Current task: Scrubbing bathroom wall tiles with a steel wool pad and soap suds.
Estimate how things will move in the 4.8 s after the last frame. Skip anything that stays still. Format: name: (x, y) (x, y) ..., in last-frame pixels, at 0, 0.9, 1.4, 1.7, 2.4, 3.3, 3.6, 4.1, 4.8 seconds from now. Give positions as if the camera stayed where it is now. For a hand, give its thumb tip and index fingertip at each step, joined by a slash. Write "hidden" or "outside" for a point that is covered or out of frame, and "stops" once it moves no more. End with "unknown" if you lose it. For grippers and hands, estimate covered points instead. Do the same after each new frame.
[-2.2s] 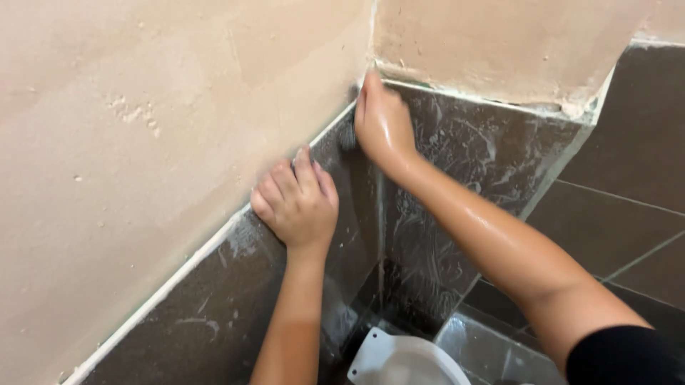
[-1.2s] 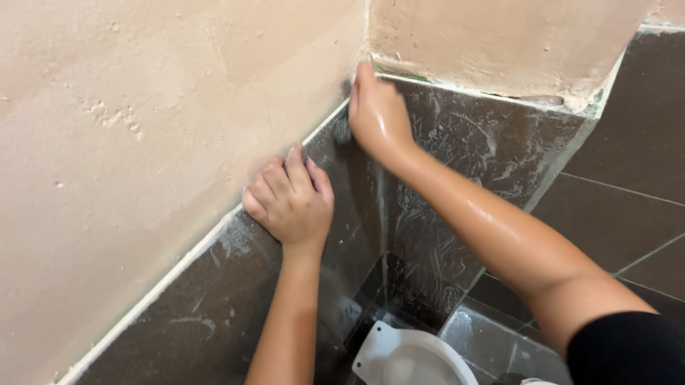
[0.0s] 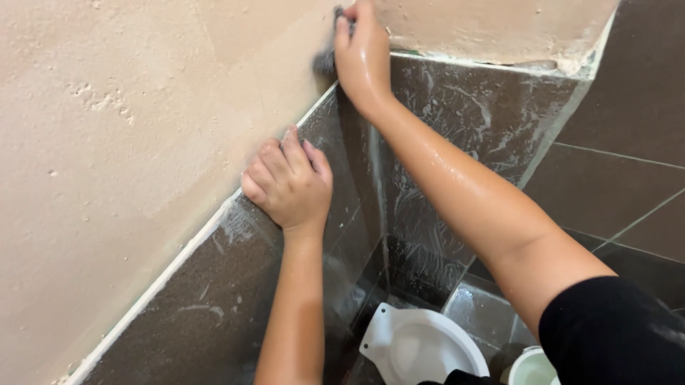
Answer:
grey steel wool pad: (327, 60) (349, 156) (369, 65) (246, 196) (305, 102) (214, 199) (272, 103) (226, 228) (320, 97)
left hand: (304, 141)/(288, 129) (306, 141)/(290, 122) (158, 302)/(131, 286) (110, 325)/(76, 341) (108, 337)/(80, 346) (113, 323)/(88, 339) (104, 330)/(82, 343) (93, 340)/(68, 358) (87, 352)/(61, 369)
right hand: (349, 26)/(355, 21) (346, 89)/(357, 68) (357, 76)/(366, 63) (273, 180)/(268, 178) (305, 125)/(312, 98) (242, 175)/(232, 169) (285, 107)/(282, 94) (247, 204)/(231, 198) (307, 106)/(326, 85)

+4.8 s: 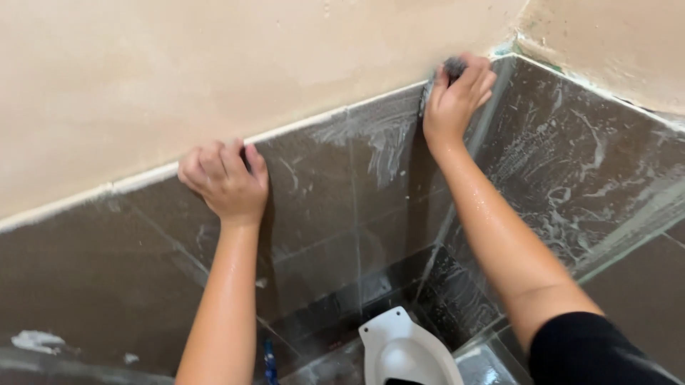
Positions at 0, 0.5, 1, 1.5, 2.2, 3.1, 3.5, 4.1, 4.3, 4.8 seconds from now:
grey steel wool pad: (454, 70) (466, 104) (381, 100) (370, 110) (413, 88) (265, 151) (157, 164) (181, 170) (346, 113) (292, 123)
left hand: (251, 146)/(239, 146) (254, 150)/(243, 149) (254, 146)/(243, 148) (250, 142)/(240, 142) (254, 144)/(244, 140) (114, 235)/(88, 220) (104, 214)/(86, 203) (101, 196)/(95, 194) (93, 206)/(87, 204) (61, 209)/(58, 213)
right hand: (440, 73)/(463, 62) (459, 115)/(480, 92) (397, 111)/(410, 98) (400, 110)/(403, 95) (405, 116)/(416, 100) (276, 173)/(277, 174) (181, 193)/(180, 191) (201, 186)/(200, 183) (330, 124)/(331, 122) (285, 142)/(289, 146)

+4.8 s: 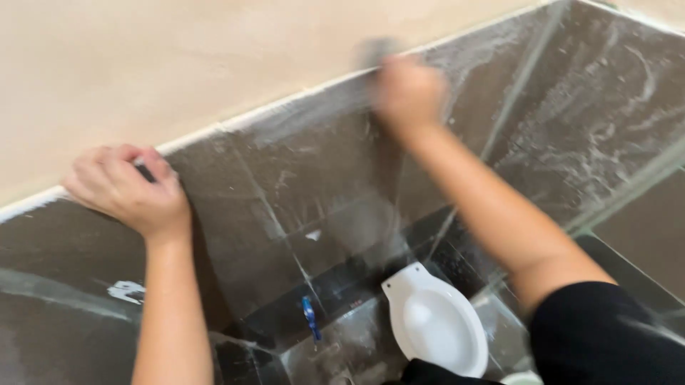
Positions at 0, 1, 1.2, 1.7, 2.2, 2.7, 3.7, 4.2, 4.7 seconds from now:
grey steel wool pad: (378, 53) (283, 102) (404, 69) (360, 101) (324, 99) (317, 92) (270, 97) (252, 82) (382, 48)
left hand: (145, 158)/(140, 164) (116, 158)/(118, 164) (102, 163)/(106, 169) (117, 162)/(124, 166) (109, 171)/(117, 170) (91, 168)/(99, 173) (91, 152)/(88, 158) (85, 146)/(83, 155) (101, 155)/(105, 163)
right hand: (369, 76)/(373, 81) (300, 122)/(298, 122) (406, 77)/(406, 76) (370, 105)/(370, 105) (348, 108)/(343, 108) (350, 98)/(346, 99) (298, 106)/(297, 106) (271, 101)/(269, 101) (387, 75)/(384, 76)

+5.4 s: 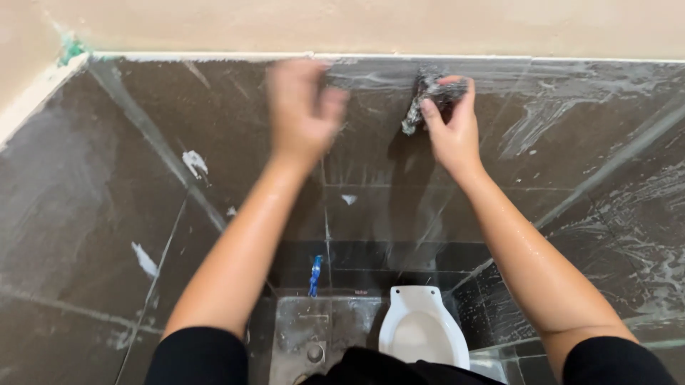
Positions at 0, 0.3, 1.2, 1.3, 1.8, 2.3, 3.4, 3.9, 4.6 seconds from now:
grey steel wool pad: (430, 96) (411, 92) (444, 35) (462, 33) (561, 22) (505, 38) (519, 37) hidden hidden
left hand: (342, 89)/(323, 64) (420, 99)/(400, 68) (459, 53)/(455, 59) (529, 52)/(536, 47) (549, 56)/(559, 46) (510, 59)/(517, 51) (524, 58)/(528, 43) (504, 45)/(507, 29) (551, 67)/(559, 54)
right hand: (419, 104)/(437, 83) (421, 127)/(423, 83) (563, 49)/(576, 36) (558, 52)/(572, 42) (573, 46)/(585, 37) (582, 47)/(592, 38) (583, 54)/(595, 41) (578, 56)/(590, 43) (565, 49)/(578, 37)

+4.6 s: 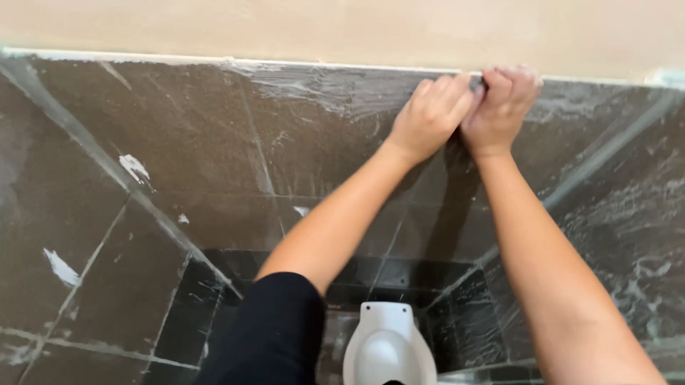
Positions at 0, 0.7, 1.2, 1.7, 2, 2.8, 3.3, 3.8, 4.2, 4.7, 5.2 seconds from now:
grey steel wool pad: hidden hidden hidden hidden (286, 126) (327, 121) hidden hidden hidden hidden hidden
left hand: (456, 105)/(462, 92) (282, 69)/(282, 64) (281, 75)/(291, 68) (55, 54)/(56, 51) (328, 115)/(340, 105) (361, 104)/(383, 93) (157, 107)/(158, 95) (275, 102)/(287, 91) (237, 109)/(239, 103) (144, 127)/(148, 121) (296, 116)/(303, 112)
right hand: (480, 84)/(489, 73) (497, 88)/(502, 75) (503, 96)/(504, 81) (503, 103)/(508, 83) (499, 114)/(502, 93) (499, 110)/(504, 92) (482, 97)/(487, 84) (488, 101)/(495, 88) stops

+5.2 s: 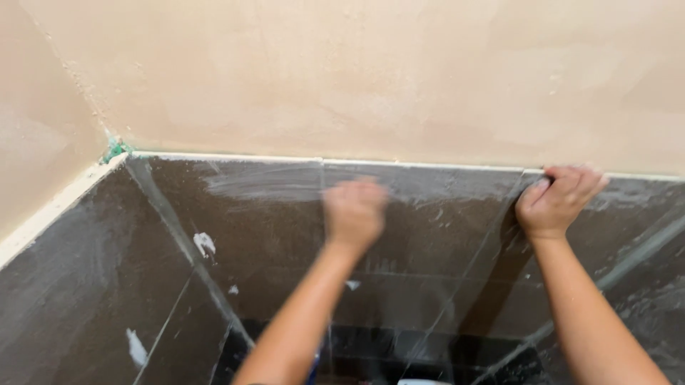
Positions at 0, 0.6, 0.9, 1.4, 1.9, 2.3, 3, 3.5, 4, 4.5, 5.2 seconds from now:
grey steel wool pad: hidden hidden hidden hidden hidden hidden hidden (358, 165) (314, 155) (326, 162) (491, 193)
left hand: (363, 197)/(370, 194) (429, 200)/(438, 195) (261, 167)/(263, 157) (445, 195)/(457, 193) (336, 169)/(339, 169) (444, 187)/(455, 185) (455, 173)/(469, 171) (376, 173)/(356, 148) (323, 160)/(310, 149) (333, 164)/(316, 161) (514, 202)/(515, 199)

